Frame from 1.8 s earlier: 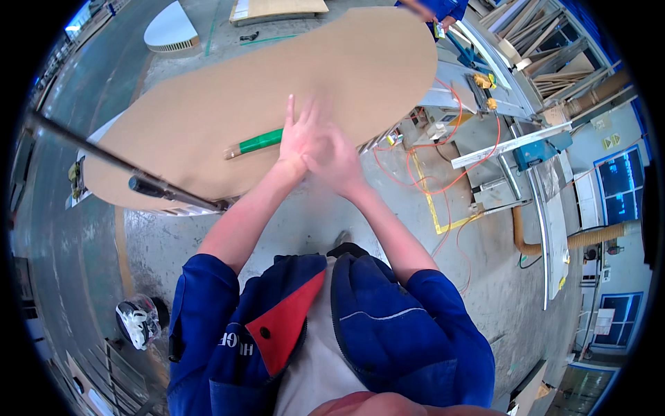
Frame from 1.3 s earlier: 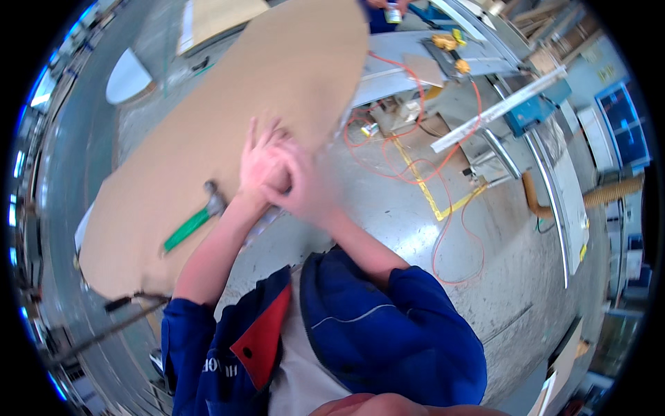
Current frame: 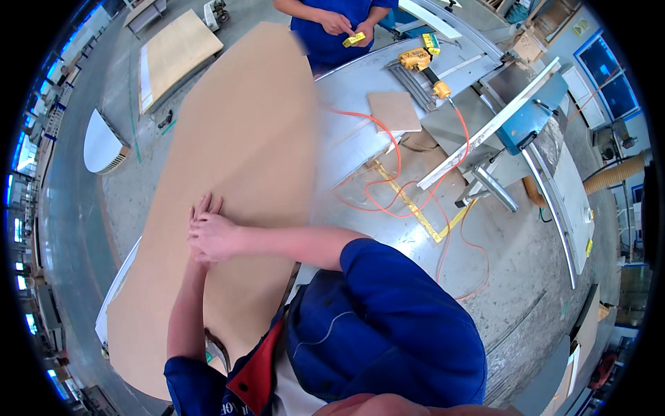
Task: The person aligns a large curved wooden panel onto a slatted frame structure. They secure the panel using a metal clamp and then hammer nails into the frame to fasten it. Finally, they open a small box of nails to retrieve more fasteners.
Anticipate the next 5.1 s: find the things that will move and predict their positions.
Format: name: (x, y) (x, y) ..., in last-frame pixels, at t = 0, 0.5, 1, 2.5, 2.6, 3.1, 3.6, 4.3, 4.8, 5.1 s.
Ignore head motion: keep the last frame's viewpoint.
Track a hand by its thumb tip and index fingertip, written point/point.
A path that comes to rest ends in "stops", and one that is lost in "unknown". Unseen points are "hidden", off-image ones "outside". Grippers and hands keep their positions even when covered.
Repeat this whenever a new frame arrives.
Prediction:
small yellow and green box of nails: (354, 40) (354, 40) (354, 40) (388, 101) (388, 103) (349, 119) (276, 179) (280, 183) (274, 181) (280, 178)
left hand: (228, 222)/(220, 197) (219, 226)/(218, 207) (218, 228)/(216, 208) (223, 226)/(215, 203) (224, 226)/(215, 202) (225, 225)/(217, 203) (255, 203)/(248, 181) (266, 202)/(263, 183) (251, 173)/(245, 163) (269, 186)/(267, 177)
right hand: (198, 256)/(196, 242) (200, 267)/(195, 251) (202, 269)/(192, 254) (385, 118)/(401, 108) (386, 118)/(401, 110) (358, 137)/(359, 112) (293, 185)/(278, 165) (295, 180)/(285, 172) (286, 154)/(276, 151) (280, 145)/(285, 136)

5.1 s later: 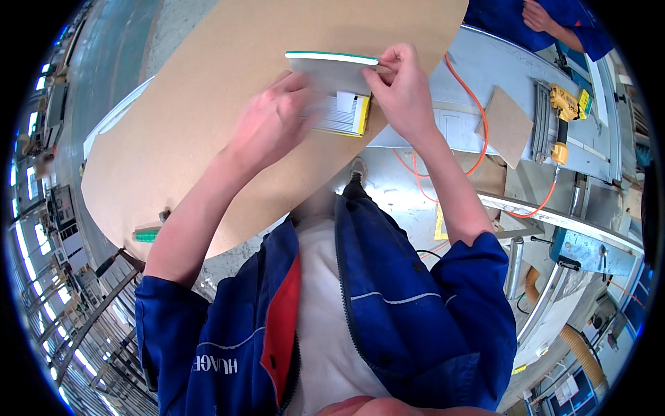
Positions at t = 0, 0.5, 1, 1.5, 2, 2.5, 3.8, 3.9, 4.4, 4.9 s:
small yellow and green box of nails: (335, 108) (334, 109) (330, 107) (336, 108) (329, 108) (331, 107) (316, 130) (312, 136) (344, 224) (450, 234)
short silver strip of nails: (346, 102) (346, 97) (351, 85) (351, 86) (345, 87) (348, 89) hidden hidden hidden hidden
left hand: (314, 111)/(320, 97) (321, 97)/(324, 92) (328, 86)/(324, 84) (318, 90)/(318, 87) (320, 81)/(322, 77) (315, 90)/(320, 86) (308, 142)/(323, 113) (302, 148)/(321, 124) (320, 229)/(350, 232) (418, 231)/(460, 228)
right hand: (364, 71)/(377, 63) (363, 114)/(369, 94) (371, 115)/(371, 94) (370, 114)/(371, 92) (370, 110)/(370, 91) (368, 111)/(374, 87) (333, 146)/(342, 134) (326, 157)/(339, 145) (355, 230)/(347, 210) (450, 254)/(448, 232)

